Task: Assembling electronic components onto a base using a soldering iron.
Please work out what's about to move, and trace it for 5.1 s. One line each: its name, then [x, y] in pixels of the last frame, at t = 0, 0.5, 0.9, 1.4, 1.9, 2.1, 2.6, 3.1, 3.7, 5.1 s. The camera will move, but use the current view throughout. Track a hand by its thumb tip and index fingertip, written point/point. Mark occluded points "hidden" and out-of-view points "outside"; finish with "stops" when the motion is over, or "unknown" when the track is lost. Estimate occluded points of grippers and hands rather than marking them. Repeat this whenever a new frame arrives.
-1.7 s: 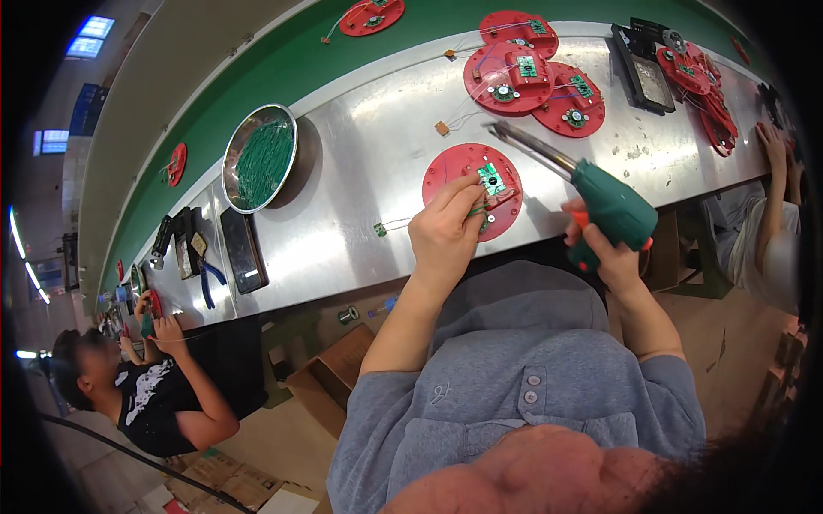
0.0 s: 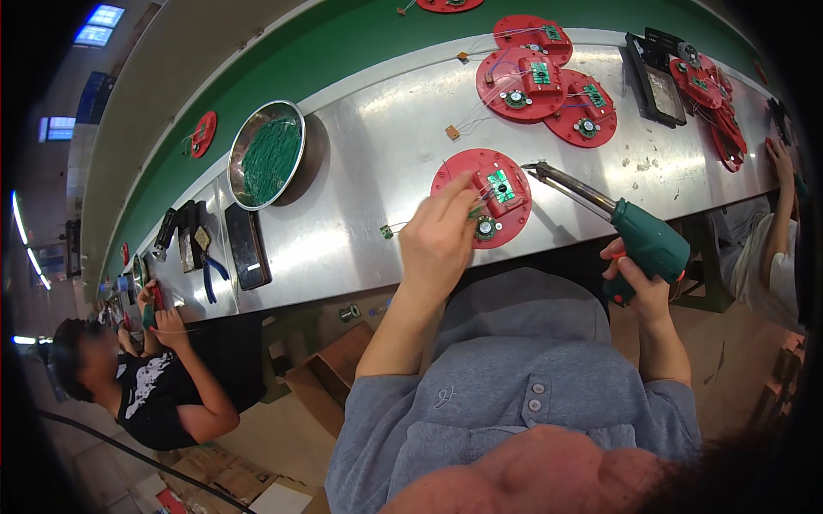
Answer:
green soldering gun: [644, 240] [681, 218] [696, 208] [639, 184] [576, 193] [566, 195] [588, 176] [573, 164] [553, 159] [600, 218]
red round base with circuit board: [481, 199] [407, 94] [355, 9] [355, 9] [355, 9] [355, 9] [355, 9] [355, 9] [355, 9] hidden
red round base with circuit board: [450, 4] [450, 4] outside [490, 184] [478, 200] [478, 200] [478, 200] [455, 185] [454, 189] [452, 191]
small bunch of green wires: [476, 209] hidden hidden hidden [498, 245] [510, 251] [501, 240] [459, 217] [413, 193] [450, 205]
left hand: [475, 208]/[475, 193] [420, 104]/[395, 70] outside [508, 205]/[484, 153] [507, 249]/[522, 262] [518, 259]/[530, 271] [495, 241]/[500, 230] [453, 220]/[452, 213] [438, 208]/[433, 207] [465, 199]/[462, 189]
right hand: [620, 261]/[615, 241] [661, 235]/[649, 220] [680, 215]/[666, 206] [634, 198]/[607, 197] [543, 227]/[543, 199] [526, 245]/[529, 206] [547, 202]/[546, 182] [537, 191]/[530, 173] [526, 190]/[515, 173] [579, 238]/[566, 217]

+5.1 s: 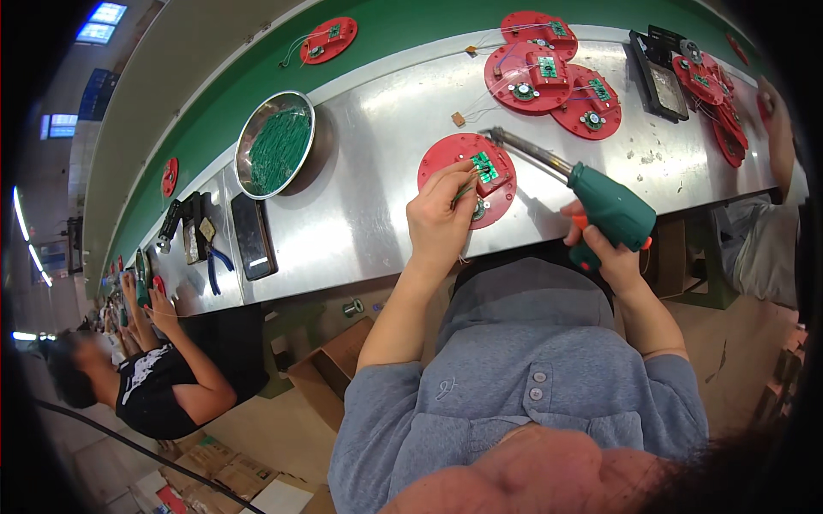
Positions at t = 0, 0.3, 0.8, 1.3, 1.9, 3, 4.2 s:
green soldering gun: [607, 207] [609, 221] [605, 221] [601, 219] [622, 211] [540, 147] [600, 224]
small bunch of green wires: [460, 194] [463, 192] [463, 192] [465, 192] [464, 191] [474, 206] [455, 188]
left hand: [475, 188]/[472, 178] [472, 185]/[471, 176] [471, 183]/[470, 177] [471, 185]/[471, 178] [472, 185]/[472, 177] [481, 202]/[484, 192] [463, 183]/[463, 175]
right hand: [587, 227]/[574, 207] [588, 244]/[583, 219] [586, 245]/[582, 219] [583, 242]/[581, 221] [597, 236]/[593, 214] [497, 194]/[504, 156] [575, 248]/[572, 225]

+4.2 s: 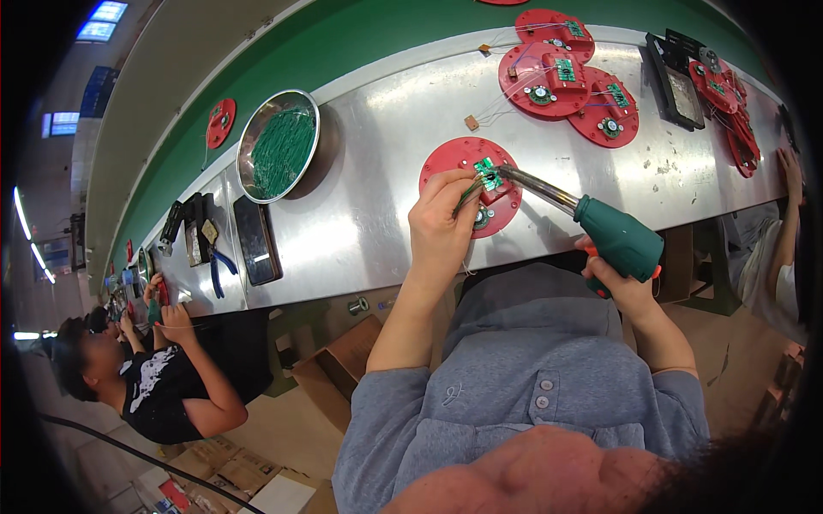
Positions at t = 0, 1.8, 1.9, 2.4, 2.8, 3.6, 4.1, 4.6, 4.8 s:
green soldering gun: [615, 236] [650, 229] [658, 225] [711, 224] [736, 234] [637, 182] [595, 177] [615, 177] [640, 204]
red round base with circuit board: [471, 186] [471, 186] [471, 186] [436, 69] outside stops
red round base with circuit board: [502, 1] [502, 1] [502, 1] [502, 1] outside [507, 184] stops
small bunch of green wires: [467, 197] [467, 193] hidden hidden hidden hidden [532, 228] [517, 204] [505, 193]
left hand: [475, 192]/[475, 183] [472, 193]/[471, 182] [441, 181]/[439, 174] [450, 82]/[415, 46] [605, 6]/outside [518, 184]/[474, 143] [531, 234]/[543, 242] [519, 205]/[517, 196] [506, 197]/[509, 181]
right hand: [589, 261]/[586, 237] [621, 253]/[619, 227] [629, 247]/[623, 232] [688, 237]/[677, 224] [721, 241]/[712, 231] [627, 196]/[602, 195] [553, 225]/[557, 189] [574, 209]/[571, 188] [612, 226]/[601, 205]

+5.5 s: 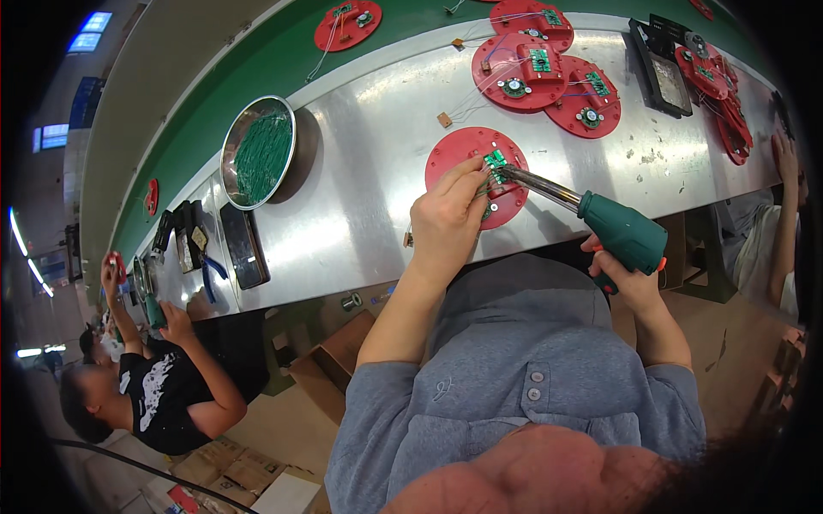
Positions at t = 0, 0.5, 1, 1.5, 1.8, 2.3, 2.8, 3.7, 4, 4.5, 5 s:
green soldering gun: [619, 231] [621, 230] [639, 220] [578, 152] [580, 151] [600, 170] [620, 232] [633, 226] [640, 226] [668, 225] [708, 220]
red round base with circuit board: [477, 177] [477, 177] [477, 177] [477, 177] [477, 177] [477, 177] [477, 177] [477, 177] [477, 177] [477, 177] [375, 29]
small bunch of green wires: [481, 189] [483, 191] [483, 192] [474, 195] [469, 188] [480, 196] [479, 194] [479, 194] [479, 194] [430, 171] hidden
left hand: [478, 191]/[485, 174] [480, 191]/[486, 173] [484, 192]/[487, 176] [483, 187]/[483, 173] [470, 196]/[477, 191] [492, 188]/[489, 179] [487, 188]/[488, 177] unknown
right hand: [595, 255]/[593, 234] [600, 256]/[597, 235] [616, 245]/[607, 228] [570, 164]/[544, 164] [542, 183]/[538, 162] [564, 194]/[560, 172] [599, 255]/[596, 229] [605, 250]/[605, 230] [614, 249]/[612, 223] [640, 241]/[632, 223] [688, 230]/[675, 213]

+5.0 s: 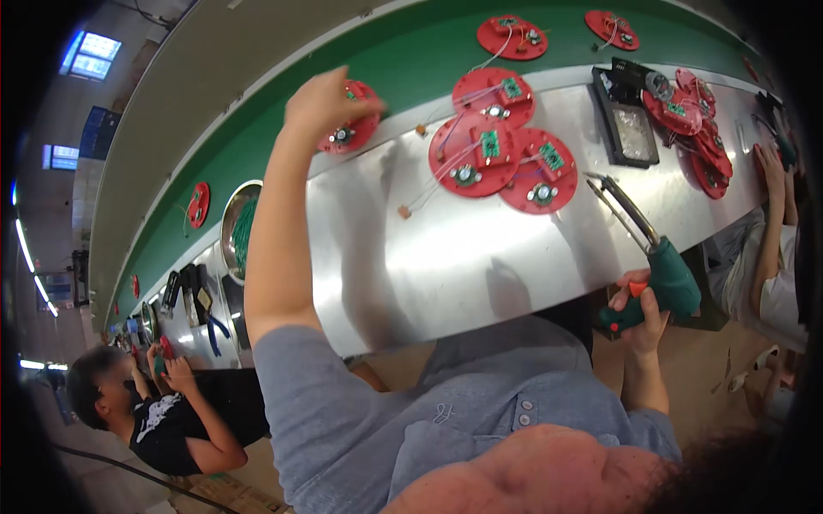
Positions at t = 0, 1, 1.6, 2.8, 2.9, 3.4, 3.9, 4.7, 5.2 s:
green soldering gun: [670, 278] [640, 275] [528, 270] [578, 314] [575, 316] [579, 314] [597, 305] [547, 247] [528, 265]
red round base with circuit board: [345, 118] [371, 66] stops
red round base with circuit board: [512, 37] [438, 267] [436, 277] stops
small bunch of green wires: hidden hidden [469, 319] [432, 293] [432, 295] [433, 294] [431, 294] [429, 294] [447, 317]
left hand: [389, 108]/[357, 81] [445, 283]/[431, 243] [469, 324]/[481, 335] [442, 286]/[443, 276] stops
right hand: [647, 291]/[635, 275] [619, 291]/[606, 277] [489, 316]/[497, 278] [553, 336]/[551, 314] [551, 337]/[551, 316] [556, 337]/[558, 322] [568, 326]/[559, 305] [494, 283]/[508, 251] [483, 307]/[491, 275]

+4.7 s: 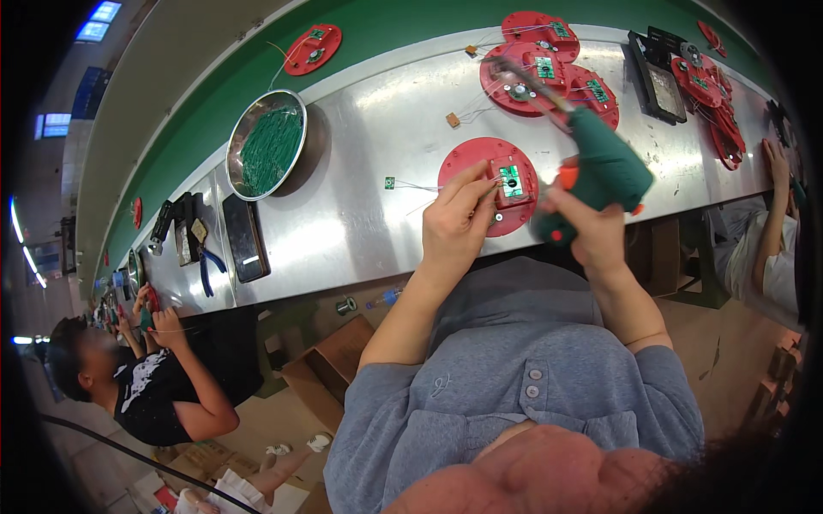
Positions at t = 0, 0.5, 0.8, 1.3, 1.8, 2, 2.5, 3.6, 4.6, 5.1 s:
green soldering gun: [604, 162] [588, 177] [628, 218] [627, 240] [627, 240] [626, 242] [640, 240] [702, 230] [675, 217] [605, 190]
red round base with circuit board: [487, 186] [487, 186] [487, 186] [487, 186] [487, 186] [487, 186] [487, 186] [416, 87] outside outside
red round base with circuit board: [312, 49] [312, 49] [312, 49] [312, 49] [312, 49] [312, 49] [312, 49] [312, 49] [515, 183] [510, 182]
small bunch of green wires: [477, 206] [502, 227] [483, 209] [478, 210] [476, 213] [475, 214] [470, 215] hidden hidden [543, 234]
left hand: [493, 195]/[494, 182] [512, 235]/[517, 217] [486, 203]/[489, 193] [485, 205]/[488, 195] unknown
right hand: [552, 194]/[564, 164] [542, 217]/[549, 185] [600, 238]/[597, 207] [604, 262]/[602, 242] [604, 261]/[607, 247] [602, 262]/[606, 248] [616, 260]/[615, 242] [676, 239]/[664, 233] [651, 229]/[638, 217] [561, 232]/[569, 196]

